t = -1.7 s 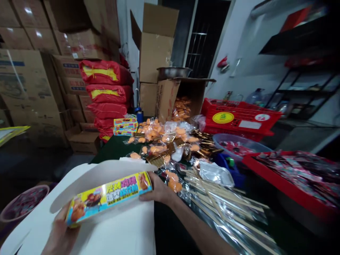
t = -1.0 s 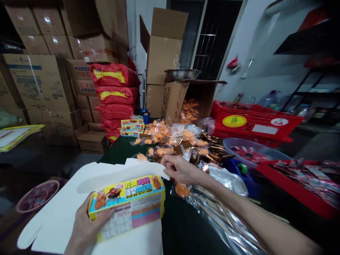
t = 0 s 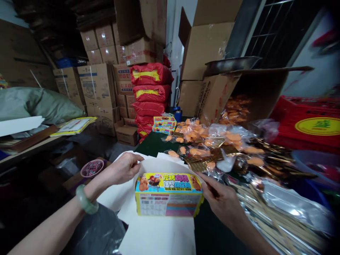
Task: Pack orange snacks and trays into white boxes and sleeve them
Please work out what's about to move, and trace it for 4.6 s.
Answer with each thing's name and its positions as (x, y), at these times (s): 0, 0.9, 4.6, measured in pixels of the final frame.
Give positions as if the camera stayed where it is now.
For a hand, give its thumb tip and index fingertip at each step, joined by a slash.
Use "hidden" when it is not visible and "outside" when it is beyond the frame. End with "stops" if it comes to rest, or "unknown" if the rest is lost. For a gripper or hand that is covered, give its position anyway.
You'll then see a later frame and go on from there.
yellow and blue printed snack box: (168, 193) (176, 193) (190, 187)
left hand: (141, 165)/(145, 171) (154, 184)/(161, 181) (192, 215)/(208, 200)
right hand: (203, 184)/(194, 174) (202, 188)/(192, 174) (326, 206)/(325, 211)

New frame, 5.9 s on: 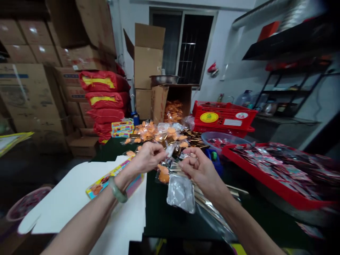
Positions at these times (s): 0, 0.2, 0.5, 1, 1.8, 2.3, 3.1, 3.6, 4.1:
yellow and blue printed snack box: (113, 183) (113, 183) (113, 183) (113, 183) (110, 189) (115, 188) (116, 131) (121, 119) (121, 122)
white folding cardboard box blank: (74, 195) (74, 195) (74, 195) (74, 195) (74, 195) (74, 195) (74, 195) (74, 195) (104, 181)
strip of clear tape: (174, 155) (152, 157) (137, 168) (119, 164) (122, 178) (123, 180) hidden hidden hidden
left hand: (168, 153)/(162, 163) (144, 149)/(145, 164) (138, 167)/(135, 174) (116, 163)/(112, 170) (120, 173)/(119, 177) (119, 173)/(122, 165) (100, 142)/(105, 132) (118, 124)/(120, 119) (118, 155)/(116, 152)
right hand: (177, 163)/(181, 158) (156, 167)/(161, 157) (136, 171)/(143, 159) (116, 170)/(125, 164) (119, 178)/(132, 175) (121, 186)/(129, 191) unknown

